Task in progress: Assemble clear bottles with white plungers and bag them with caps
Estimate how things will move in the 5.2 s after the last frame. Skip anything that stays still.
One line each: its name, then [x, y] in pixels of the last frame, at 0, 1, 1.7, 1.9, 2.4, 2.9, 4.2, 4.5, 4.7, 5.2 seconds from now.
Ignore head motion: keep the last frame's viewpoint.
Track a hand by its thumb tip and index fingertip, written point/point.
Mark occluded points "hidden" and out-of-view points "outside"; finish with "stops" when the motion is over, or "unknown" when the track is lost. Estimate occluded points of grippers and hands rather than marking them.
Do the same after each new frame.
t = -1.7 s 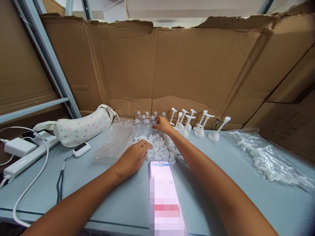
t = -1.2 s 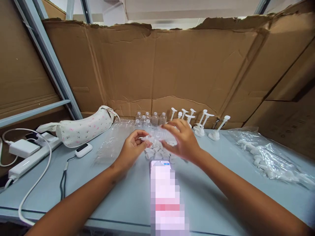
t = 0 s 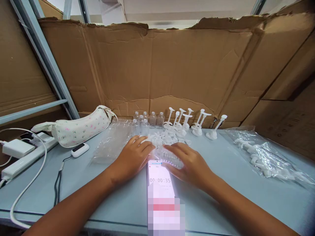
clear ribbed bottle: [166, 158] [166, 164] [171, 165] [169, 154] [168, 156] [166, 145] [166, 139] [170, 145] [170, 154] [166, 151]
white plunger: [186, 121] [186, 121] [186, 121] [186, 121] [186, 121] [186, 121] [195, 133] [201, 135] [200, 136] [190, 146]
white nozzle cap: hidden hidden hidden hidden hidden hidden [146, 146] [146, 154] [146, 165] hidden
left hand: [152, 157]/[155, 149] [151, 162]/[155, 153] [149, 152]/[156, 150] [147, 148]/[151, 145] [149, 150]/[154, 147] [148, 148]/[150, 143] [151, 148]/[150, 143] [157, 156]/[158, 144] [165, 166]/[166, 150] [152, 160]/[164, 148]
right hand: [165, 162]/[163, 147] [162, 167]/[160, 153] [169, 149]/[161, 165] [169, 162]/[164, 141] [170, 152]/[171, 158] [183, 134]/[178, 135] [186, 137]/[186, 134] [192, 142]/[194, 137] [189, 147]/[191, 143] [180, 146]/[184, 149]

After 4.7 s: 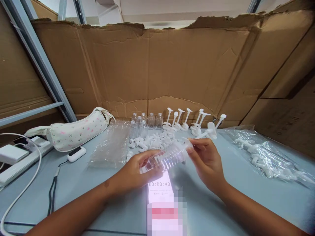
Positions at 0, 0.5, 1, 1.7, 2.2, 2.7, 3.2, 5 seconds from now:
clear ribbed bottle: [167, 159] [164, 156] [164, 156] [158, 145] [162, 152] [161, 153] [164, 158] [179, 139]
white plunger: [199, 138] [189, 148] [189, 147] [185, 130] [197, 138] [184, 148] [184, 151] [205, 141]
left hand: [163, 171]/[165, 153] [150, 163]/[162, 151] [151, 163]/[166, 157] [155, 157]/[149, 146] [156, 153]/[154, 159] [157, 159]/[153, 153] [155, 154]/[156, 159] [75, 135]/[77, 143]
right hand: [189, 149]/[190, 145] [179, 148]/[183, 152] [179, 145]/[183, 151] [192, 135]/[193, 131] [197, 132]/[198, 127] [182, 150]/[187, 158] [182, 147]/[182, 153] [202, 134]/[202, 139]

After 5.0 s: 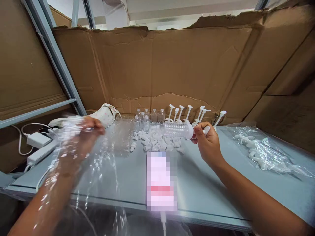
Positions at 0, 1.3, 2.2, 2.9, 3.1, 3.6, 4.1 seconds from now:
clear ribbed bottle: [177, 130] [177, 143] [154, 169] [152, 162] [157, 170] [173, 140] [174, 139]
white plunger: [198, 131] [195, 129] [165, 151] [173, 149] [177, 158] [192, 128] [182, 125]
clear plastic bag: [84, 170] [144, 181] [150, 183] [148, 169] [163, 166] [182, 132] [177, 133]
white nozzle cap: hidden [159, 155] [140, 191] hidden hidden hidden hidden
left hand: [91, 123]/[93, 129] [157, 143]/[157, 144] [163, 141]/[164, 145] [161, 107]/[165, 110] [176, 108]/[184, 111] [169, 152]/[167, 139] [165, 147]/[164, 141]
right hand: [196, 125]/[198, 130] [189, 127]/[193, 125] [167, 152]/[166, 147] [179, 168]/[162, 136] [187, 181]/[159, 148] [187, 131]/[178, 130] [177, 137]/[174, 126]

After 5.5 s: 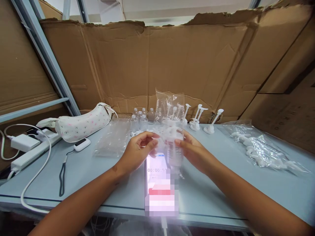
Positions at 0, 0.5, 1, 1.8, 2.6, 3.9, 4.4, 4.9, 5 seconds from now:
clear ribbed bottle: [174, 149] [194, 143] [187, 149] [183, 158] [184, 140] [184, 145] [184, 147] stops
white plunger: [172, 132] [184, 129] [180, 138] [177, 150] [180, 136] [179, 138] [178, 140] stops
clear plastic bag: [170, 131] [182, 135] [185, 150] [188, 164] [177, 143] [177, 148] [179, 153] [183, 157] [183, 157]
small white caps: hidden [146, 143] [148, 143] [146, 136] hidden [188, 172] [192, 174] [193, 176] [194, 176]
left hand: [160, 140]/[159, 139] [145, 148]/[149, 140] [146, 148]/[148, 146] [148, 137]/[151, 135] [136, 123]/[138, 118] [150, 148]/[152, 148] [148, 149]/[153, 150] [146, 149]/[150, 149] [147, 150]/[153, 151]
right hand: [174, 138]/[169, 129] [188, 134]/[181, 128] [182, 140]/[176, 132] [179, 158]/[170, 145] [183, 142]/[175, 127] [178, 143]/[173, 133] [179, 146]/[173, 137] [179, 147]/[173, 140] [179, 147]/[173, 140]

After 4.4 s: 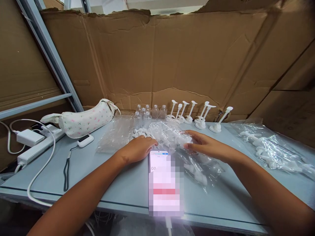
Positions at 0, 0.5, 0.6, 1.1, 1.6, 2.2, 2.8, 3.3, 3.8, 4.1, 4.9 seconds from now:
clear ribbed bottle: [190, 146] [190, 147] [190, 147] [189, 149] [187, 154] [196, 141] [191, 145] [187, 148] [189, 147] [189, 164] [200, 187]
white plunger: [183, 139] [183, 140] [183, 140] [183, 143] [181, 149] [189, 134] [185, 139] [181, 143] [183, 141] [178, 146] [185, 166]
clear plastic bag: [185, 152] [188, 156] [188, 156] [189, 157] [190, 163] [187, 141] [185, 147] [184, 151] [182, 148] [183, 164] [194, 183]
small white caps: [198, 174] [199, 176] [200, 176] [201, 179] [204, 186] [195, 167] [197, 172] [199, 176] [198, 173] [192, 191] [199, 216]
left hand: [152, 147]/[157, 148] [149, 147]/[154, 147] [150, 148]/[156, 149] [146, 132]/[152, 129] [149, 140]/[158, 130] [136, 119]/[137, 114] [151, 140]/[153, 140] [137, 124]/[143, 124] [141, 122]/[141, 115] [160, 137]/[164, 132] [157, 138]/[160, 135]
right hand: [184, 145]/[178, 135] [184, 146]/[178, 138] [184, 146]/[178, 139] [183, 148]/[178, 143] [183, 157]/[173, 145] [190, 140]/[184, 127] unknown

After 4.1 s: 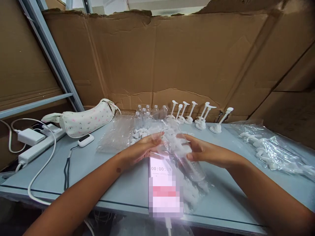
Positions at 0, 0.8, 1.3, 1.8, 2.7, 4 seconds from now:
clear ribbed bottle: [190, 164] [200, 187] [206, 191] [208, 193] [212, 196] [205, 191]
white plunger: [178, 146] [186, 167] [190, 172] [192, 173] [193, 176] [188, 177]
clear plastic bag: [183, 164] [194, 184] [198, 184] [201, 186] [205, 189] [199, 189]
white nozzle cap: hidden [225, 224] [229, 226] [231, 226] [238, 225] [226, 213]
small white caps: [192, 191] [199, 216] [199, 216] [202, 216] [205, 217] [201, 213]
left hand: [161, 137]/[165, 132] [157, 138]/[161, 135] [160, 143]/[160, 136] [159, 144]/[167, 148] [158, 154]/[171, 144] [160, 150]/[170, 149]
right hand: [185, 155]/[172, 137] [184, 134]/[183, 136] [185, 133]/[186, 131] [190, 133]/[186, 132] [183, 137]/[179, 134] [181, 140]/[173, 133]

